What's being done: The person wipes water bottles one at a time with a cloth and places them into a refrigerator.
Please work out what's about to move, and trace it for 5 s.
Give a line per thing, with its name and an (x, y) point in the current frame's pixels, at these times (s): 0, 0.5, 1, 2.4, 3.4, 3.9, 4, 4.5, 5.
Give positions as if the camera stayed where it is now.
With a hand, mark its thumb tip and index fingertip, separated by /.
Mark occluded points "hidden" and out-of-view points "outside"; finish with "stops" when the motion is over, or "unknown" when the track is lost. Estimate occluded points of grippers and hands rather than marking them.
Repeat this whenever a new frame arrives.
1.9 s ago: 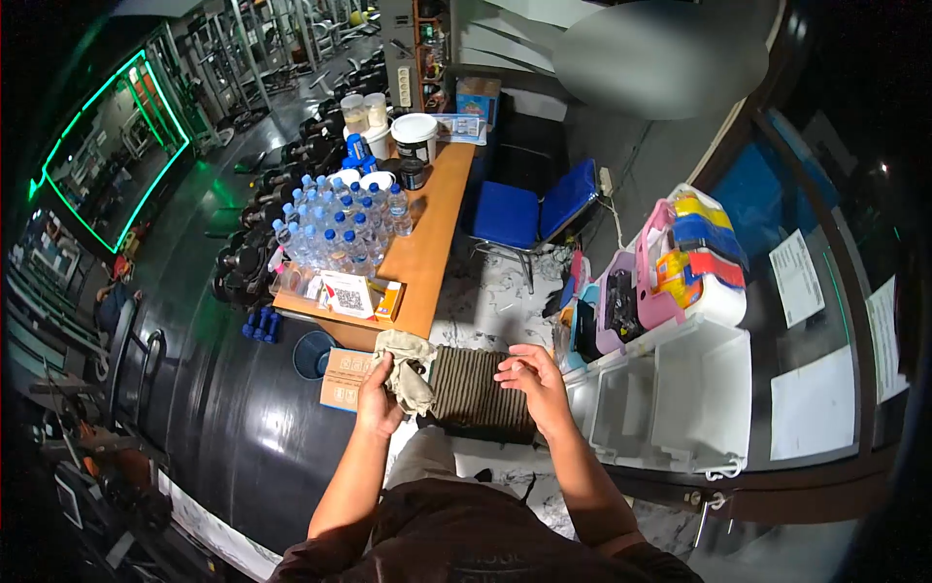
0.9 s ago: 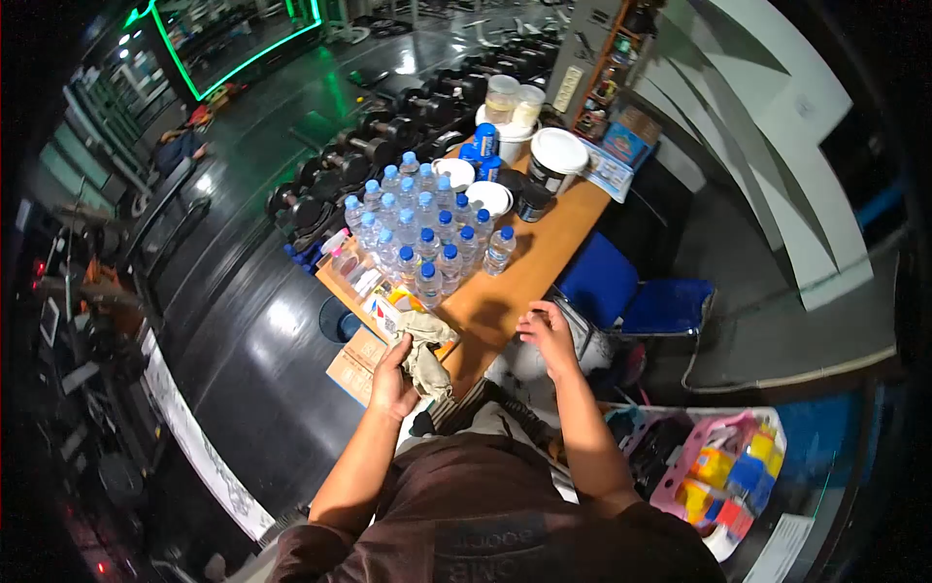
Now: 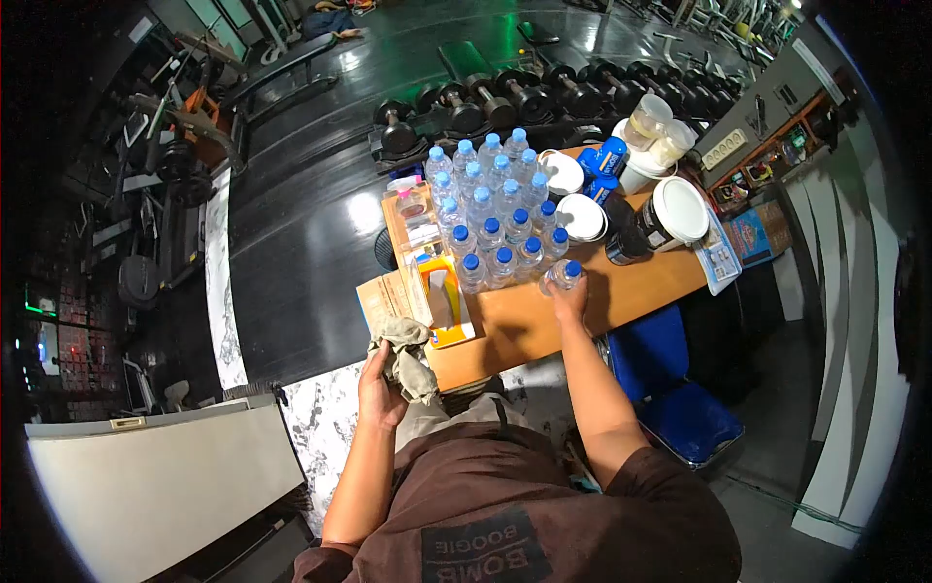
beige cloth: (408, 359) (422, 330) (468, 317) (420, 295) (408, 327) (395, 317) (403, 311) (390, 315) (381, 294)
clear water bottle with blue cap: (561, 277) (549, 314) (475, 365) (434, 374) (440, 369) (433, 374) (431, 373) (433, 383) (422, 378)
left hand: (383, 337)/(396, 329) (394, 308)/(408, 290) (443, 338)/(467, 303) (403, 310)/(404, 287) (414, 337)/(414, 310) (411, 330)/(410, 309) (419, 326)/(415, 308) (414, 323)/(406, 295) (413, 302)/(403, 271)
right hand: (545, 276)/(572, 263) (531, 309)/(552, 286) (451, 370)/(471, 317) (410, 372)/(422, 321) (403, 363)/(429, 315) (403, 376)/(423, 323) (400, 380)/(422, 324) (409, 366)/(419, 316) (426, 347)/(416, 313)

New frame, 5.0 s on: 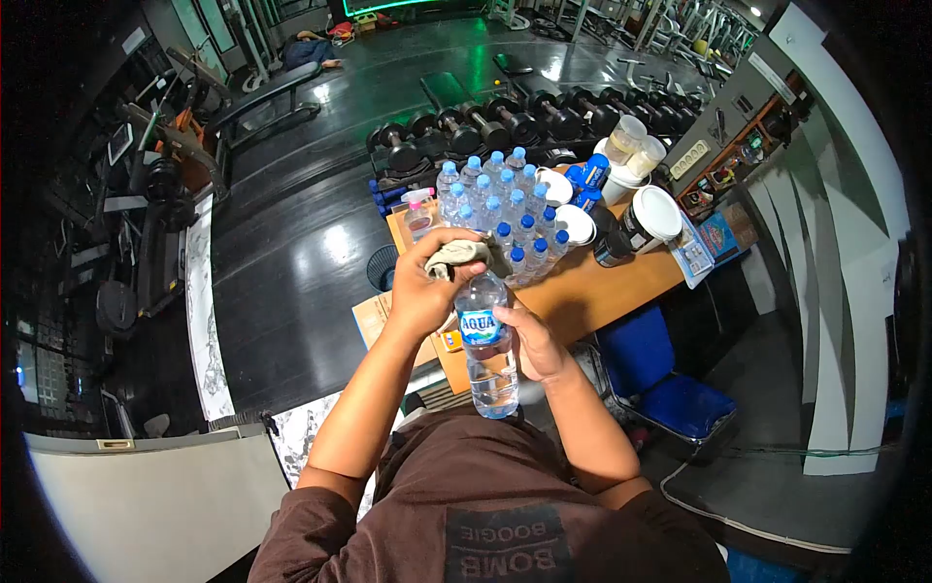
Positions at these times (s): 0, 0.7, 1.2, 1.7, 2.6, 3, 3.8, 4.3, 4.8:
beige cloth: (456, 258) (490, 272) (499, 248) (503, 322) (500, 278) (514, 343) (505, 366) (508, 331) (490, 308)
clear water bottle with blue cap: (486, 340) (496, 343) (492, 332) (502, 319) (499, 320) (505, 306) (508, 305) (506, 302) (501, 304)
left hand: (484, 264)/(477, 237) (491, 283)/(491, 246) (485, 265)/(501, 228) (487, 338)/(512, 309) (487, 298)/(506, 262) (491, 351)/(516, 325) (487, 377)/(516, 354) (491, 347)/(520, 319) (482, 328)/(500, 300)
right hand: (497, 304)/(475, 284) (520, 284)/(487, 268) (510, 281)/(481, 266) (524, 277)/(491, 272) (523, 278)/(494, 264) (530, 265)/(503, 258) (538, 262)/(506, 254) (536, 261)/(503, 258) (529, 261)/(503, 252)

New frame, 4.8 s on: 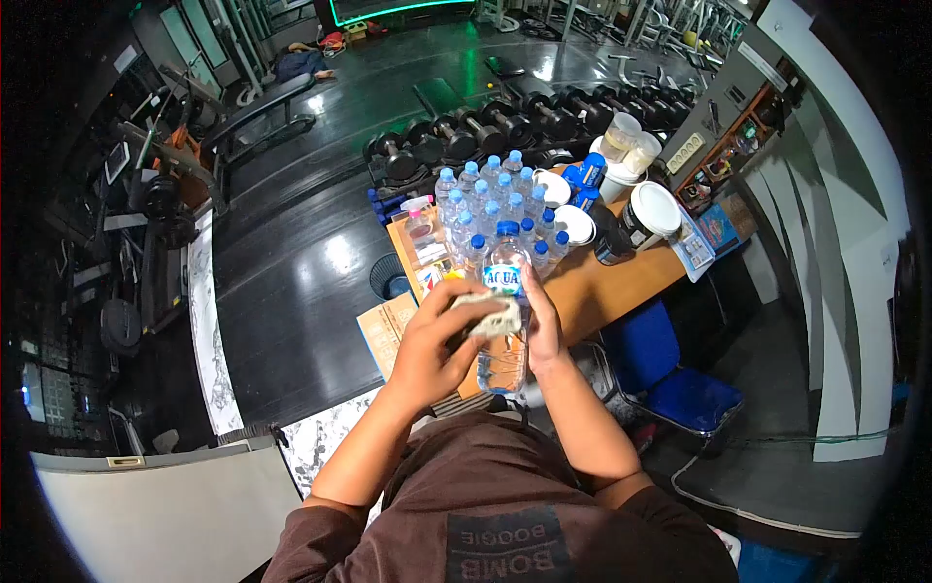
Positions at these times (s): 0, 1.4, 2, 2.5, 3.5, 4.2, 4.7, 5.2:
beige cloth: (494, 313) (455, 252) (494, 249) (507, 309) (496, 284) (503, 322) (487, 299) (453, 339)
clear water bottle with blue cap: (504, 309) (484, 321) (489, 319) (487, 305) (486, 307) (489, 298) (483, 300) (481, 299)
left hand: (486, 334)/(503, 305) (458, 261)/(457, 231) (479, 263)/(492, 231) (495, 319)/(512, 296) (477, 307)/(496, 275) (484, 341)/(505, 311) (475, 321)/(490, 287) (460, 347)/(461, 321)
right hand: (530, 265)/(504, 257) (501, 283)/(488, 253) (514, 291)/(496, 251) (517, 277)/(507, 237) (522, 274)/(508, 236) (515, 278)/(512, 232) (505, 275)/(501, 232) (494, 275)/(477, 259)

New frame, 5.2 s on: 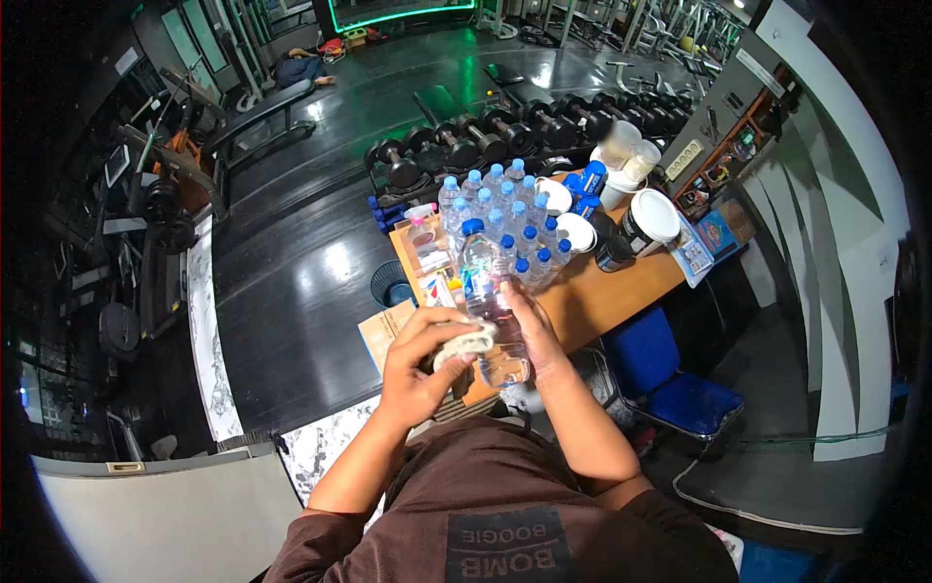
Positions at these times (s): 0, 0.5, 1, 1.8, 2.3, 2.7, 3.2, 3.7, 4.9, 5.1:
beige cloth: (465, 345) (474, 225) (508, 301) (515, 337) (519, 311) (498, 291) (512, 357) (518, 326) (497, 313) (503, 353)
left hand: (472, 354)/(473, 328) (474, 232)/(475, 213) (491, 313)/(502, 284) (505, 345)/(525, 321) (503, 326)/(513, 298) (486, 301)/(490, 276) (505, 368)/(516, 339) (501, 343)/(515, 312) (491, 325)/(499, 294) (499, 368)/(510, 340)
right hand: (503, 283)/(485, 267) (495, 300)/(476, 277) (509, 302)/(483, 284) (531, 291)/(508, 267) (527, 289)/(504, 266) (513, 299)/(487, 275) (522, 289)/(507, 258) (525, 286)/(509, 259) (517, 289)/(499, 262) (525, 286)/(509, 260)

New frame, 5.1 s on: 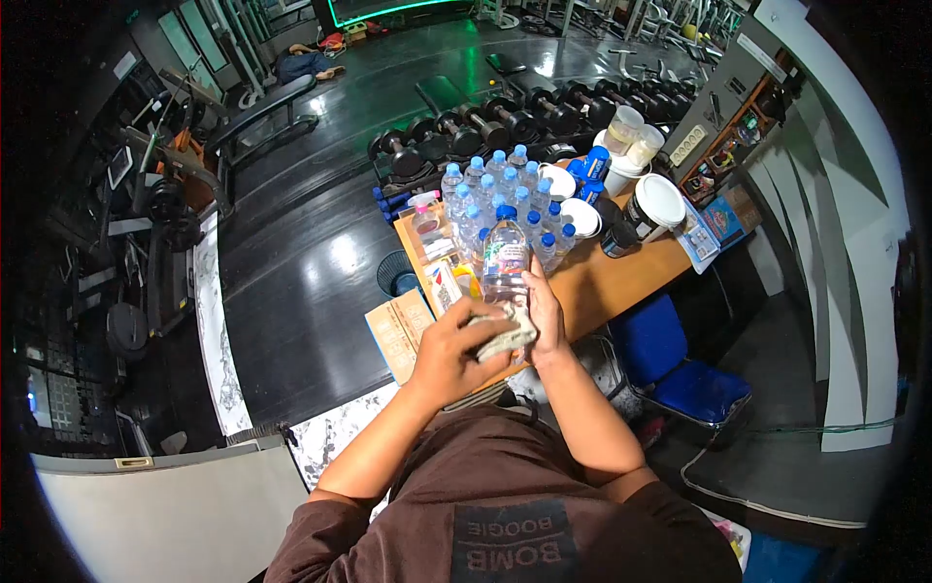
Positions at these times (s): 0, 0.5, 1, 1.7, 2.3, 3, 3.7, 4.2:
beige cloth: (505, 334) (506, 325) (471, 339) (471, 208) (519, 267) (527, 262) (527, 264) (511, 253)
clear water bottle with blue cap: (505, 283) (505, 279) (506, 278) (496, 307) (504, 304) (509, 298) (509, 295) (501, 296)
left hand: (502, 350)/(512, 320) (500, 344)/(512, 314) (473, 353)/(479, 327) (469, 214)/(472, 196) (503, 280)/(517, 257) (508, 292)/(530, 263) (508, 276)/(523, 251) (494, 267)/(507, 239)
right hand: (527, 267)/(510, 241) (524, 264)/(509, 238) (530, 264)/(513, 249) (523, 278)/(477, 292) (529, 274)/(491, 277) (534, 277)/(508, 260) (533, 272)/(508, 256) (522, 269)/(501, 248)

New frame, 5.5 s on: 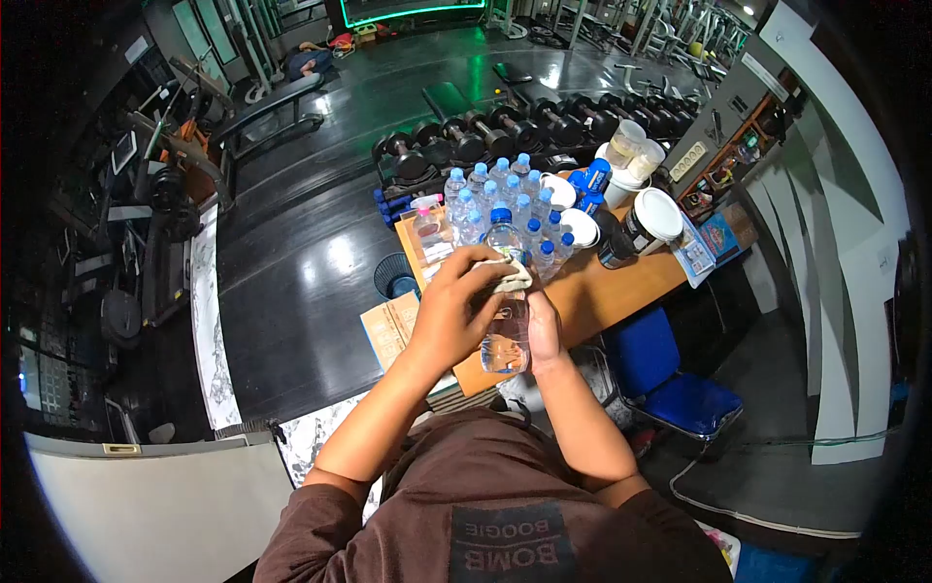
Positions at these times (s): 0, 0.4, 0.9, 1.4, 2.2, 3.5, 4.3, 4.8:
beige cloth: (510, 275) (516, 341) (525, 342) (522, 313) (519, 341) (502, 223) (513, 232) (511, 251)
left hand: (494, 296)/(510, 266) (510, 355)/(528, 329) (518, 357)/(533, 334) (510, 330)/(525, 306) (511, 351)/(525, 332) (496, 228)/(502, 210) (498, 231)/(505, 216) (503, 259)/(510, 238)
right hand: (526, 272)/(504, 263) (536, 266)/(516, 253) (538, 267)/(518, 254) (532, 270)/(512, 258) (538, 260)/(519, 246) (528, 281)/(484, 301) (523, 282)/(494, 282) (529, 279)/(501, 275)

